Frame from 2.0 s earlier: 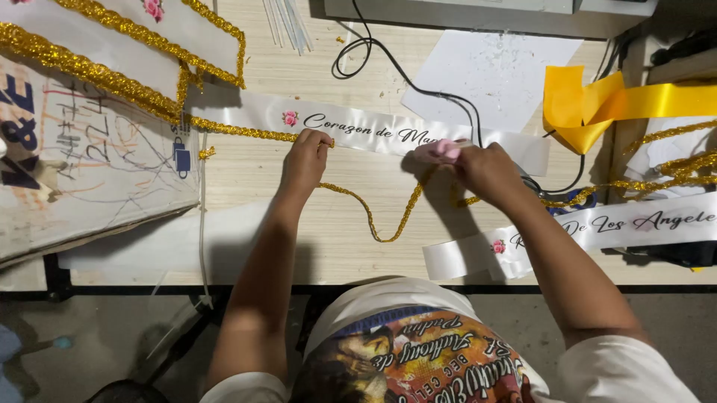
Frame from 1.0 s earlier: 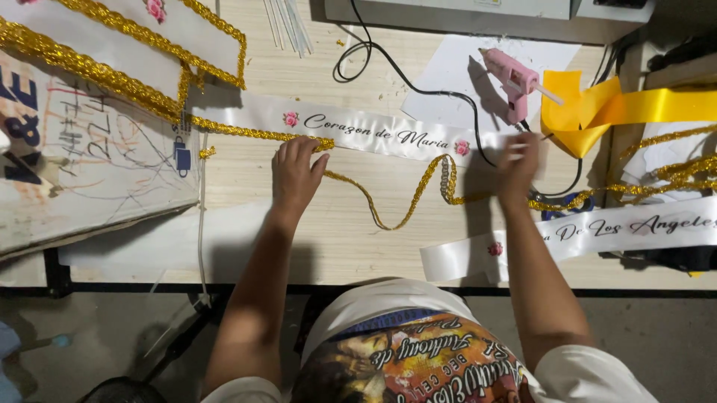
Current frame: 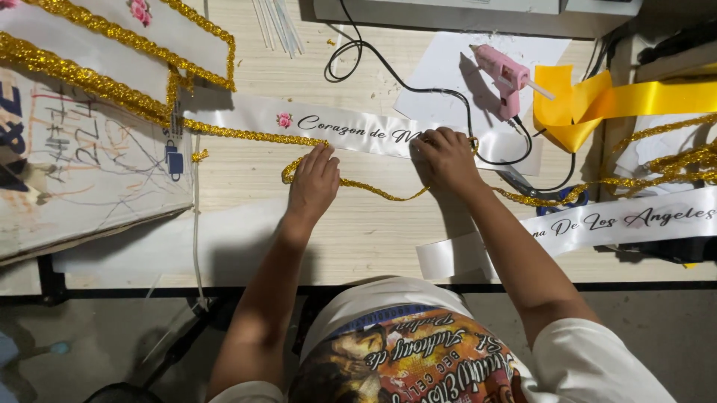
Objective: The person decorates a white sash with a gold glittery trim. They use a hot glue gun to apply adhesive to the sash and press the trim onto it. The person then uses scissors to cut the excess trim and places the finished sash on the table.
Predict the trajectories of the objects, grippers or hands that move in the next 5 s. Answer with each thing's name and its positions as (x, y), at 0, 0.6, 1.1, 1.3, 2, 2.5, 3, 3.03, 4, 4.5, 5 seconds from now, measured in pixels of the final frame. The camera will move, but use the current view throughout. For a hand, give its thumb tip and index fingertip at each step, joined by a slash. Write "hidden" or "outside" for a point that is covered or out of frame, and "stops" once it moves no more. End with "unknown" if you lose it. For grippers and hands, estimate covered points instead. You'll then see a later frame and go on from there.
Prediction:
gold glittery trim: (381, 194) (383, 178) (367, 169) (346, 177) (357, 195) (323, 177) (335, 190) (334, 189) (345, 190) stops
left hand: (336, 169)/(335, 160) (336, 170)/(335, 160) (318, 181)/(309, 164) (310, 177)/(308, 172) (364, 193)/(365, 176) (325, 142)/(313, 141) (319, 145)/(316, 142) stops
right hand: (428, 158)/(416, 139) (482, 179)/(483, 166) (421, 188)/(416, 177) (371, 183)/(364, 173) (350, 144)/(341, 165) (325, 182)/(322, 176) (339, 152)/(337, 144) (338, 152)/(336, 143) (341, 144)/(337, 136) (378, 121)/(373, 115) (335, 145)/(327, 134)

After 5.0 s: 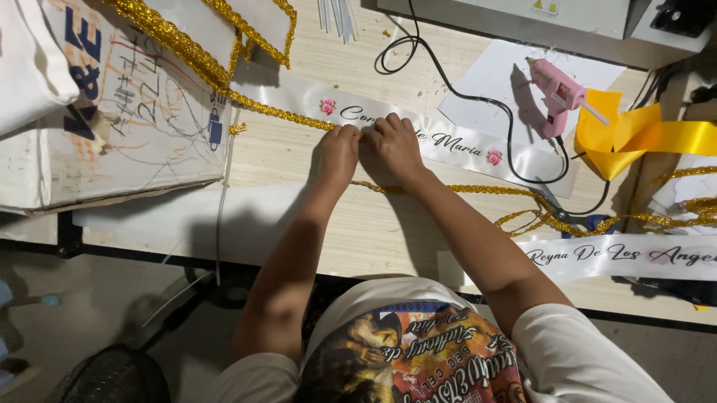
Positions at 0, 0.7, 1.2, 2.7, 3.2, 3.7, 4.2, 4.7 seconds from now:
white "Corazon de Maria" sash: (417, 133) (386, 116) (403, 125) (408, 132) stops
gold glittery trim: (376, 188) (378, 187) (378, 189) (352, 195) (354, 194) (352, 191) (352, 191) (363, 197)
left hand: (358, 135)/(356, 133) (357, 135)/(355, 133) (356, 137)/(354, 134) (360, 139)/(352, 139) (363, 141)/(361, 133) (364, 146)/(360, 134) (363, 145)/(359, 135) (373, 150)/(373, 143)
right hand: (374, 141)/(367, 128) (387, 134)/(385, 126) (390, 156)/(390, 147) (363, 174)/(368, 171) (355, 175)/(371, 178) (358, 169)/(370, 174) (367, 166)/(370, 169) (374, 161)/(371, 169)

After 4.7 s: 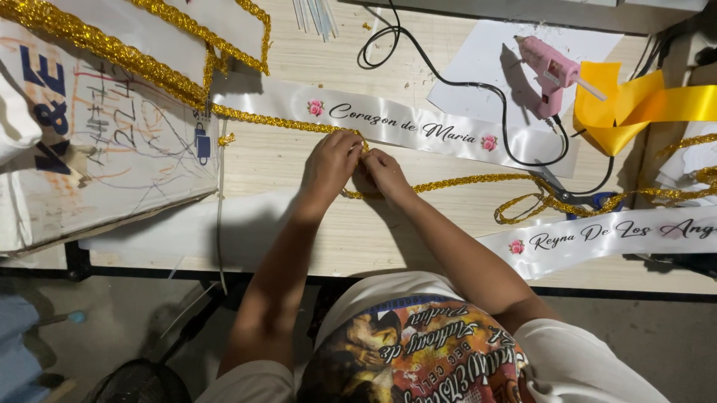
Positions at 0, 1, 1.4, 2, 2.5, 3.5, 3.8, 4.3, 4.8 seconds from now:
gold glittery trim: (355, 194) (395, 155) (412, 153) (418, 151) stops
left hand: (358, 145)/(358, 138) (349, 147)/(353, 134) (346, 150)/(353, 136) (344, 149)/(351, 135) (343, 149)/(350, 135) (360, 157)/(361, 137) (359, 156)/(361, 137) (359, 157)/(360, 136) (373, 169)/(368, 136)
right hand: (364, 156)/(361, 164) (400, 161)/(399, 166) (425, 155)/(429, 159) (437, 150)/(445, 154) (437, 150)/(449, 153) (449, 153)/(460, 154) (446, 152)/(456, 152) (438, 170)/(434, 153) (441, 165)/(426, 148)

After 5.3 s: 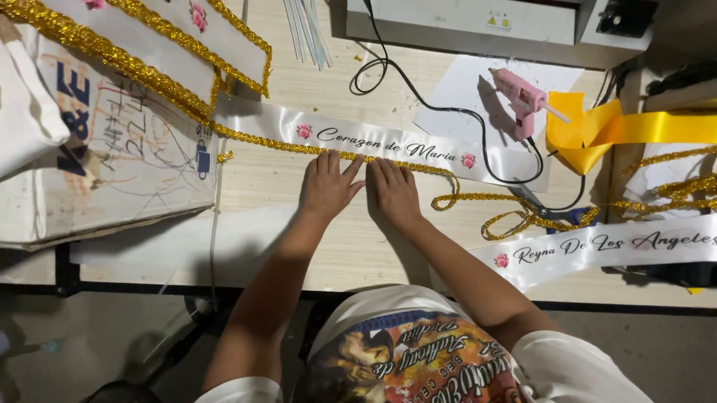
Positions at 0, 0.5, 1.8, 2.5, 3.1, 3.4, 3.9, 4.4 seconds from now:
white "Corazon de Maria" sash: (383, 144) (379, 148) (379, 149) (381, 148) (376, 148) (384, 146) (383, 147) (355, 114)
gold glittery trim: (409, 167) (406, 169) (410, 169) (409, 168) (409, 167) (412, 166) (420, 166) (414, 143)
left hand: (362, 183)/(360, 155) (359, 183)/(355, 158) (361, 185)/(358, 158) (357, 186)/(358, 159) (346, 182)/(345, 160) (262, 161)/(260, 163) (269, 132)/(264, 129) (198, 70)/(180, 67)
right hand: (377, 184)/(374, 160) (398, 190)/(389, 166) (395, 203)/(393, 183) (361, 189)/(363, 169) (402, 195)/(404, 181) (406, 187)/(408, 177) (434, 174)/(438, 173) (438, 162)/(438, 149)

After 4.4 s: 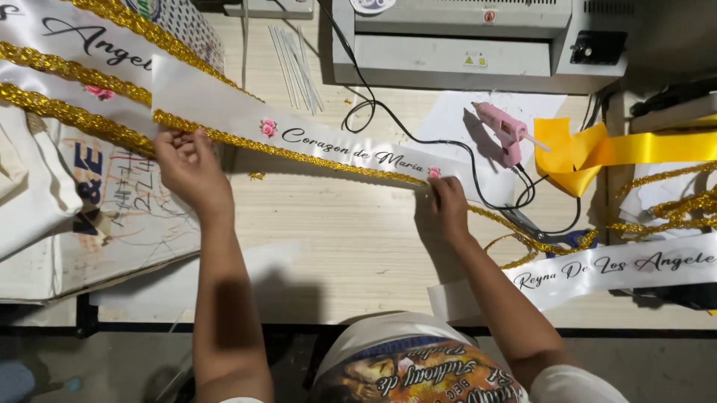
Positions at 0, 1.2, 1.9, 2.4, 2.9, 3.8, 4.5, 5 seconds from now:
white "Corazon de Maria" sash: (350, 152) (338, 158) (340, 162) (340, 162) (340, 162) (340, 162) (365, 158) (335, 161)
gold glittery trim: (403, 178) (436, 192) (411, 229) (387, 252) (379, 239) (484, 214) (451, 236) (418, 209)
left hand: (199, 132)/(184, 131) (345, 181)/(342, 176) (403, 215)/(397, 201) (373, 249)/(381, 239) (395, 225)/(390, 224) (475, 212)/(473, 218) (439, 213)/(427, 202) (371, 192)/(367, 191)
right hand: (432, 191)/(431, 179) (547, 221)/(549, 210) (359, 245)/(358, 233) (318, 259)/(316, 253) (324, 258)/(326, 246) (524, 237)/(520, 226) (441, 294)/(441, 282) (463, 271)/(460, 263)

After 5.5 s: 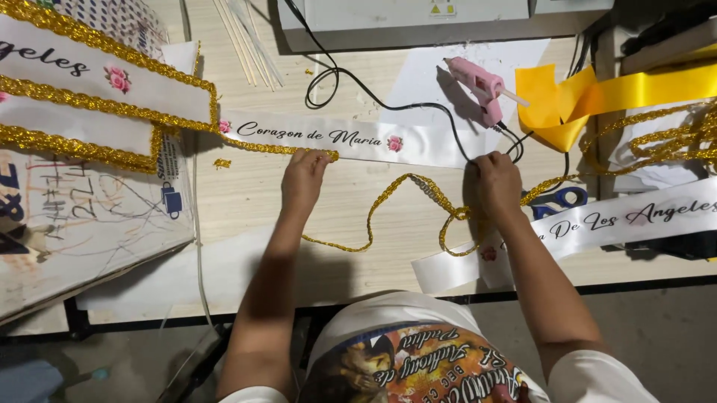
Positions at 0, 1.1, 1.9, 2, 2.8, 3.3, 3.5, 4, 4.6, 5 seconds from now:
pink hot glue gun: (479, 84) (444, 73) (371, 131) (366, 133) (356, 135) (359, 135) (363, 136) (383, 138) (407, 141) (417, 143)
gold glittery trim: (387, 193) (376, 202) (368, 214) stops
left hand: (327, 160)/(326, 159) (322, 162)/(318, 157) (315, 155)/(311, 154) stops
right hand: (477, 168)/(477, 162) (454, 86)/(454, 65) (380, 143)/(379, 137) (374, 142)/(376, 138) (364, 145)/(372, 136) (367, 147)/(376, 137) (372, 146)/(380, 139) (392, 148)/(400, 142) (414, 152)/(426, 150) (425, 153)/(439, 154)

